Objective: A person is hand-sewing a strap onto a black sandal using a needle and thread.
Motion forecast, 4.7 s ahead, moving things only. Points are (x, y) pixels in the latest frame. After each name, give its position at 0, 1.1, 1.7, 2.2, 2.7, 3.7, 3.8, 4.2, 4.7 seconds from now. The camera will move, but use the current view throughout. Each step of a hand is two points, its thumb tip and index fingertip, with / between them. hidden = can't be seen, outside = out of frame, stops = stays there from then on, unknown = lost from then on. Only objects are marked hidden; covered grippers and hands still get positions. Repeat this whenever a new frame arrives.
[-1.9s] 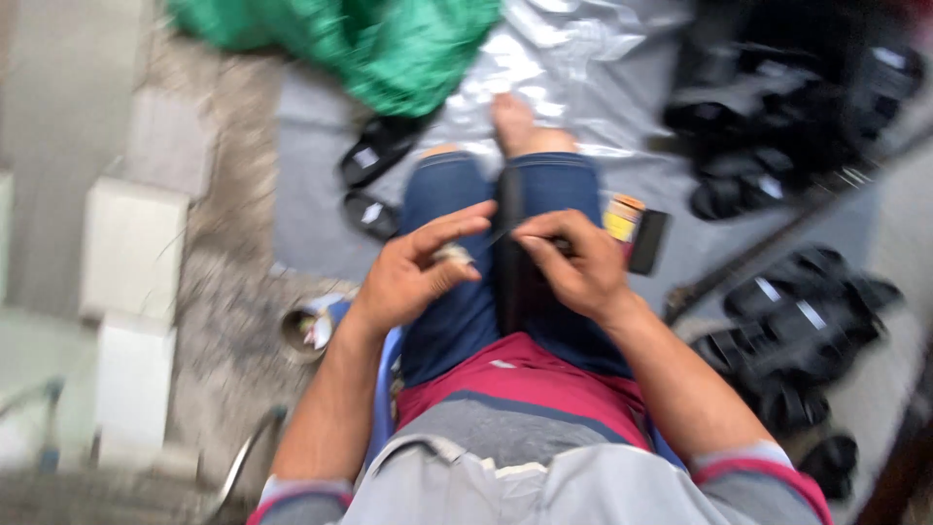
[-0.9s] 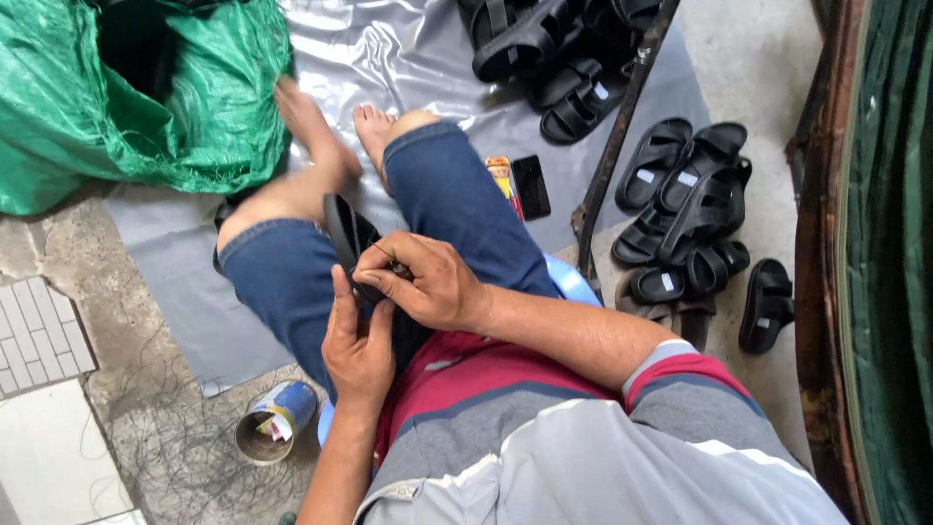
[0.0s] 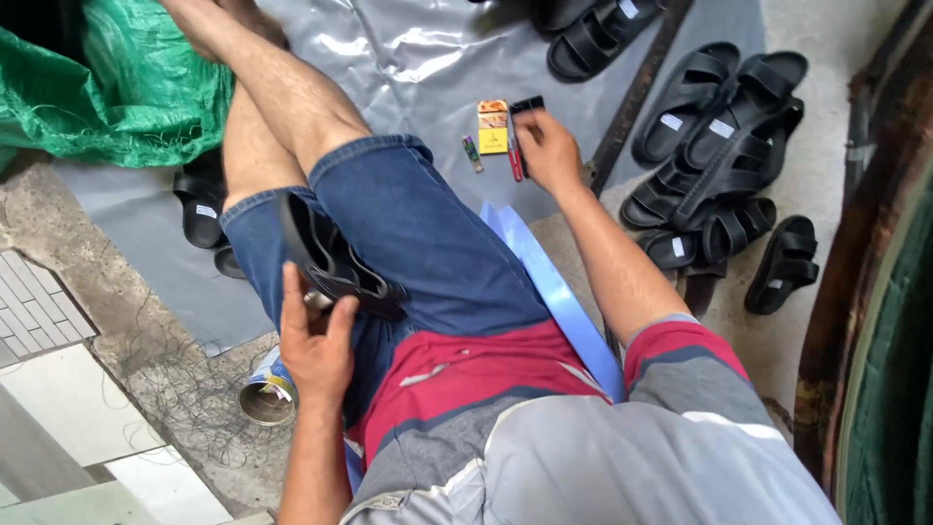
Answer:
black sandal: (335, 262) (335, 257) (334, 251) (342, 260) (342, 260) (342, 260) (342, 260) (342, 260) (374, 227)
red thread snips: (513, 149) (504, 152) (523, 155) (502, 121) (443, 179) (314, 273) (316, 273) (341, 246) (417, 233)
sewing awl needle: hidden hidden hidden (527, 104) (466, 139) hidden hidden hidden hidden
left hand: (351, 301)/(285, 269) (355, 311)/(303, 274) (339, 304)/(308, 274) (229, 356)/(226, 346) (342, 290)/(292, 255) (279, 293)/(289, 286) (280, 294)/(289, 288) (214, 304)/(250, 307) (348, 261)/(352, 250)
right hand: (517, 130)/(514, 119) (506, 165)/(513, 158) (523, 170)/(529, 167) (507, 135)/(504, 128) (455, 194)/(437, 157) (318, 278)/(300, 264) (318, 278)/(300, 264) (342, 256)/(323, 239) (416, 247)/(396, 216)

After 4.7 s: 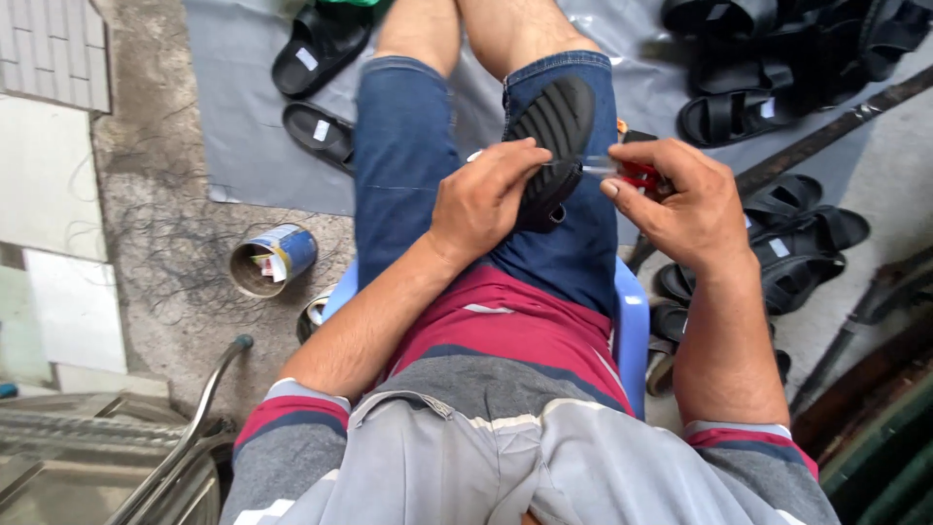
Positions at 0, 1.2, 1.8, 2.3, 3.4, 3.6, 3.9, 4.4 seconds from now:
black sandal: (547, 153) (562, 146) (573, 161) (517, 112) (457, 154) (420, 131) (403, 138) (400, 152)
red thread snips: (624, 172) (653, 184) (677, 114) (552, 208) (676, 242) (562, 244) (509, 253) (525, 306)
left hand: (533, 165)/(550, 157) (599, 180)/(616, 175) (577, 182)/(588, 173) (398, 165)/(414, 146) (410, 202)/(407, 161) (377, 185)/(380, 156) (380, 181)/(370, 151) (368, 204)/(366, 166)
right hand: (606, 186)/(612, 148) (632, 191)/(638, 164) (642, 126)/(665, 90) (512, 201)/(553, 125) (653, 229)/(651, 235) (554, 251)/(567, 232) (506, 274)/(511, 250) (513, 326)/(517, 298)

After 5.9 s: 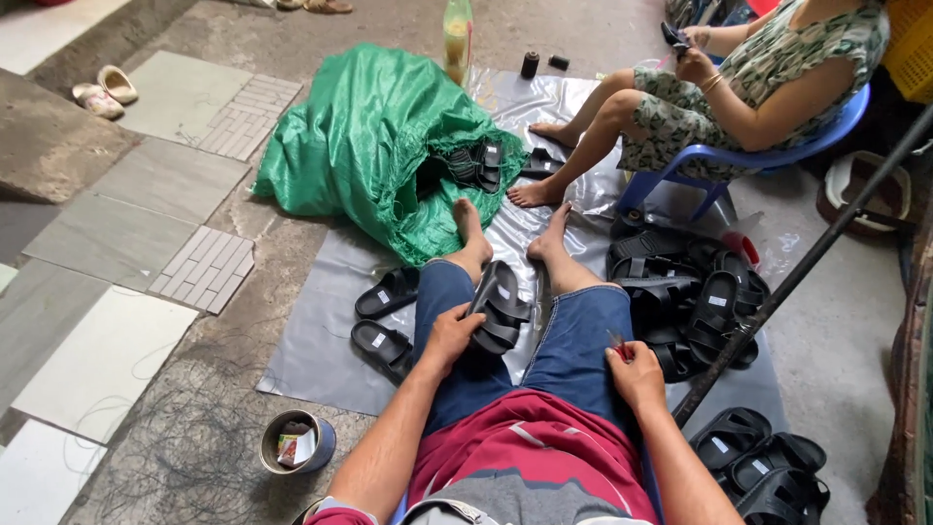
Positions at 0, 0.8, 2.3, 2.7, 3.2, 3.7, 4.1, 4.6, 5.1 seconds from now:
black sandal: (497, 309) (524, 320) (547, 286) (526, 287) stops
red thread snips: (620, 347) (602, 337) (605, 380) (588, 365) hidden hidden hidden hidden hidden
sewing awl needle: hidden hidden (617, 369) (622, 351) (590, 293) (548, 320) (548, 323) (546, 325) (546, 333)
left hand: (490, 315)/(481, 304) (518, 329)/(506, 311) (566, 342)/(546, 298) (540, 332)/(514, 301) (542, 345)/(524, 303) (544, 343)/(527, 304) stops
right hand: (609, 354)/(621, 352) (584, 336)/(590, 345) (602, 377)/(605, 383) (607, 354)/(607, 356) (588, 299)/(571, 281) (568, 323)/(551, 317) (567, 325)/(548, 321) (568, 326)/(548, 323) (571, 339)/(548, 331)

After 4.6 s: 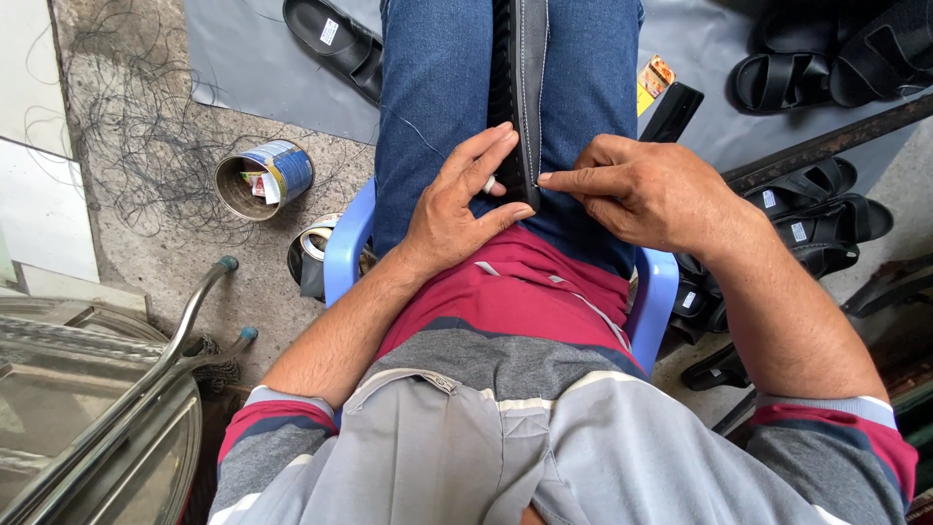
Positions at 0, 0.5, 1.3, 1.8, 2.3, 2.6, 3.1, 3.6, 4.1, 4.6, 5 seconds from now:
black sandal: (519, 95) (518, 91) (519, 87) (518, 82) (518, 82) (518, 82) (518, 82) (524, 93) (538, 86) (546, 81) (525, 90)
sewing awl needle: (539, 184) (542, 181) (526, 180) (532, 187) (540, 197) (546, 190) (521, 181) (526, 184) (632, 172) (722, 162) (692, 172)
sewing thread: (423, 137) (423, 137) (423, 137) (399, 145) (517, 203) (539, 193) (498, 170) (506, 179) (549, 185) (584, 190) (570, 185)
left hand: (531, 208)/(516, 137) (542, 202)/(526, 137) (541, 209)/(520, 134) (448, 175)/(445, 104) (487, 232)/(497, 220) (508, 245)/(514, 233) (488, 183)/(496, 155) (501, 205)/(513, 155) (524, 201)/(552, 152) (542, 219)/(522, 124) (521, 231)/(495, 146)
right hand: (579, 191)/(544, 182) (582, 197)/(545, 181) (556, 194)/(554, 184) (503, 192)/(475, 176) (563, 178)/(555, 169) (556, 168)/(549, 162) (560, 208)/(541, 184) (557, 204)/(543, 184) (740, 181)/(682, 122) (706, 178)/(710, 176) (671, 187)/(679, 199)

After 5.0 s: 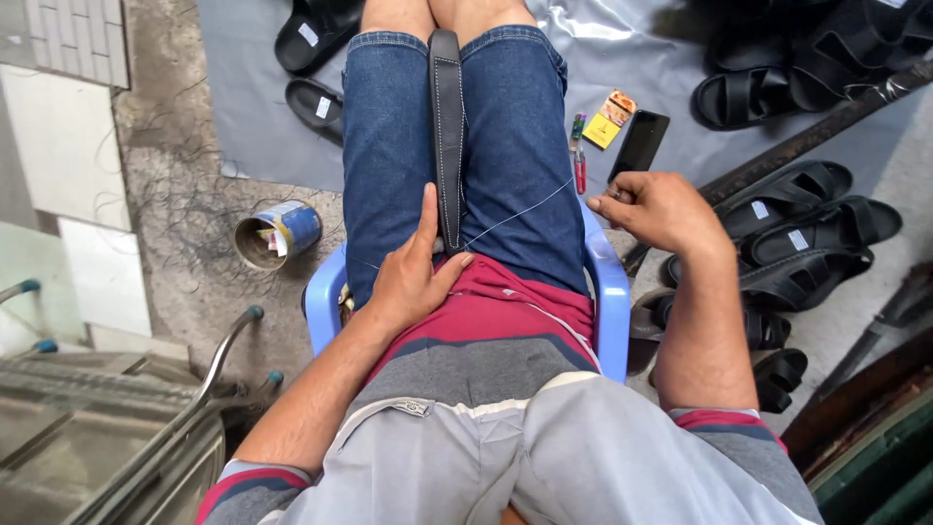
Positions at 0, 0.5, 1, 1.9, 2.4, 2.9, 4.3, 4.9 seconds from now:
sewing awl needle: (615, 193) (598, 109) (459, 6) hidden hidden hidden hidden (467, 249)
sewing thread: (518, 214) (511, 197) (468, 127) (463, 95) (467, 123) (503, 191) (511, 204) (536, 184)
left hand: (464, 259)/(427, 188) (454, 264)/(417, 191) (456, 262)/(416, 192) (418, 263)/(418, 238) (370, 275)/(382, 268) (242, 239)/(228, 211) (373, 241)/(359, 172) (448, 265)/(413, 181)
right hand: (597, 208)/(610, 217) (559, 120)/(565, 117) (436, 22)/(436, 22) outside outside outside (576, 172)/(577, 155) (456, 262)/(447, 234)

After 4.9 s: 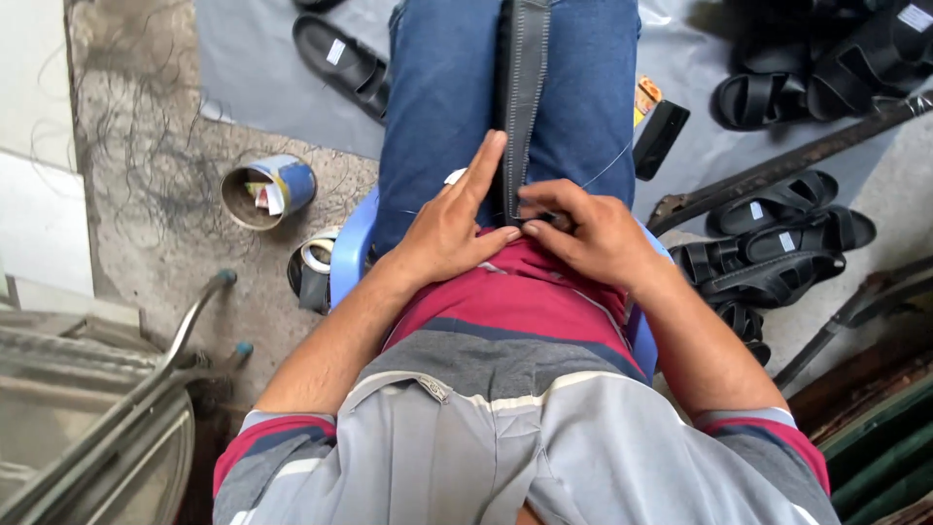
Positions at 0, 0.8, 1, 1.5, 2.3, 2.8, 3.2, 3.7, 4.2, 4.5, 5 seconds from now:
black sandal: (519, 105) (518, 112) (517, 115) (527, 115) (525, 110) (516, 113) (516, 123) (520, 114) (523, 112) (525, 114) (523, 130)
sewing awl needle: (545, 217) (513, 203) (512, 203) (519, 202) (521, 193) (512, 198) (504, 202) (556, 179) (614, 217) (568, 220) (580, 216)
sewing thread: (606, 166) (606, 166) (606, 166) (606, 166) (606, 166) (589, 163) (593, 161) (584, 170) (577, 175) (581, 171) (559, 209)
left hand: (516, 233)/(503, 134) (512, 230)/(501, 137) (512, 229)/(498, 136) (519, 220)/(510, 138) (532, 220)/(518, 136) (493, 234)/(506, 228) (493, 217)/(520, 168) (522, 225)/(537, 172) (539, 203)/(542, 195) (532, 211)/(536, 202) (522, 227)/(528, 225)
right hand: (530, 230)/(524, 199) (557, 212)/(520, 199) (561, 213)/(519, 197) (553, 214)/(522, 198) (549, 204)/(540, 197) (541, 209)/(524, 197) (547, 216)/(519, 195) (610, 213)/(566, 177) (587, 235)/(567, 177) (546, 216)/(548, 217) (555, 231)/(558, 229)

